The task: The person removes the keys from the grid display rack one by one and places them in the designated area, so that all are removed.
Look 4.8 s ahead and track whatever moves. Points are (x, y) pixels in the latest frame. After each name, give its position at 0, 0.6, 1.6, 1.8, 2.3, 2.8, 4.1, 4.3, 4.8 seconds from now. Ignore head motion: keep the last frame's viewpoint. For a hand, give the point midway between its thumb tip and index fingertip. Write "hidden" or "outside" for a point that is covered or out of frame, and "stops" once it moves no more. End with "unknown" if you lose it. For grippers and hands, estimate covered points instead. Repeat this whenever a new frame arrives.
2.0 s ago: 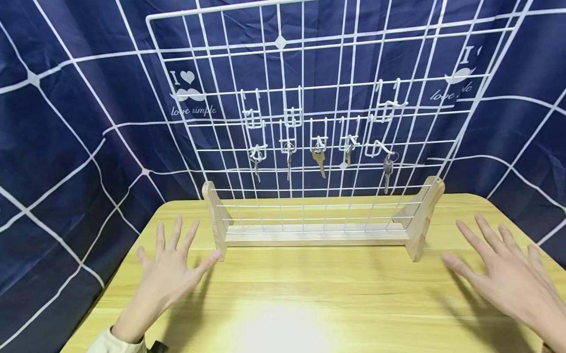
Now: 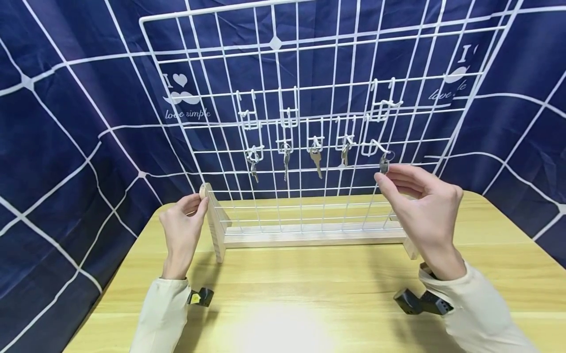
square-headed metal key on ring: (385, 169) (385, 168) (400, 175) (397, 179) (401, 189) (410, 218) (402, 261) (400, 263) (398, 265)
right hand: (393, 173) (397, 171) (415, 176) (417, 178) (419, 194) (425, 220) (413, 257) (412, 260) (410, 262)

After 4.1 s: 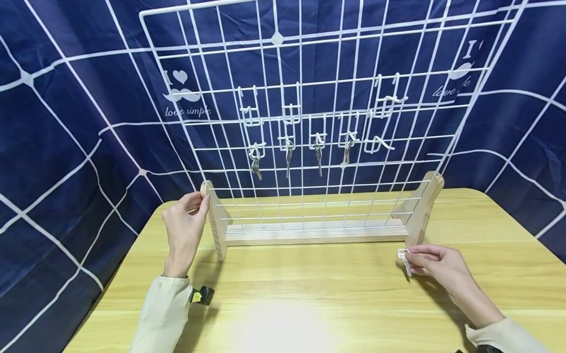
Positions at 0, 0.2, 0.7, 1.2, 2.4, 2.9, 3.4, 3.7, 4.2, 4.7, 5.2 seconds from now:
right hand: (415, 255) (414, 258) (412, 260) (412, 259) (412, 259) (417, 250) (414, 221) (399, 203) (369, 174) (359, 153) (363, 142)

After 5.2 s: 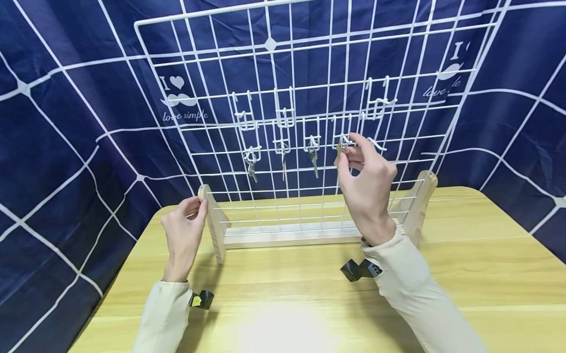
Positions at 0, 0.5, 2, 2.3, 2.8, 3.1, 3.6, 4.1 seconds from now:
round-headed metal key on ring: (341, 152) (343, 154) (353, 221) (358, 227) (364, 241) (370, 249) (384, 258) (385, 262)
right hand: (356, 143) (359, 149) (365, 216) (368, 222) (377, 232) (380, 239) (392, 248) (392, 254)

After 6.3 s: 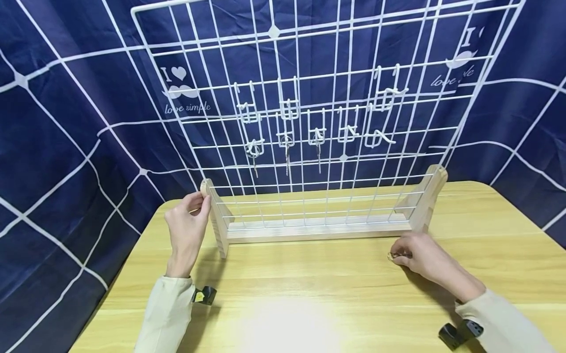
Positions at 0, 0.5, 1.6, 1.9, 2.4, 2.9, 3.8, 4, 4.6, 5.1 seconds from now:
right hand: (402, 260) (400, 262) (420, 262) (418, 260) (416, 262) (414, 262) (366, 196) (356, 185) (336, 157) (332, 152)

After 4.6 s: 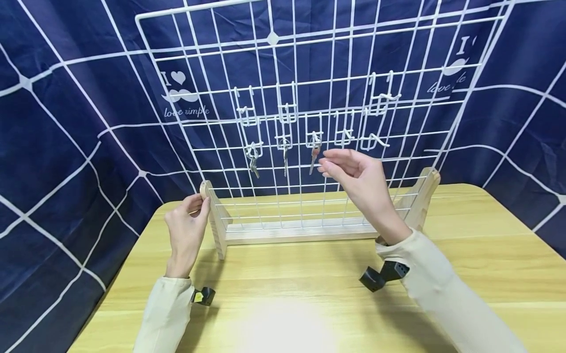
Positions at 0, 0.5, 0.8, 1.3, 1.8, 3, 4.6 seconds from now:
brass-toned key on ring: (315, 156) (315, 157) (313, 157) (314, 157) (318, 159) (332, 196) (369, 239)
right hand: (332, 159) (329, 155) (326, 153) (327, 153) (331, 155) (347, 192) (379, 232)

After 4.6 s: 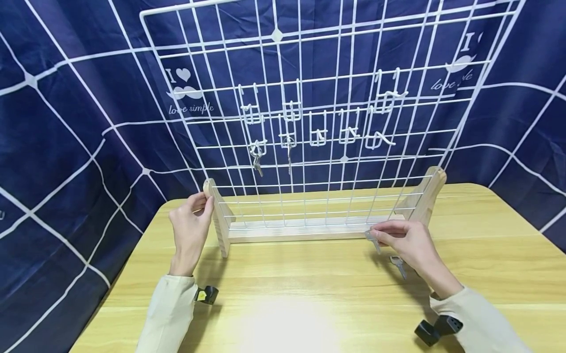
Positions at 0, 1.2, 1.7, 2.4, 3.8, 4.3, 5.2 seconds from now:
brass-toned key on ring: (372, 238) (382, 263) stops
right hand: (383, 231) (388, 255) (390, 258) (399, 258) (401, 266) (401, 235) (373, 210)

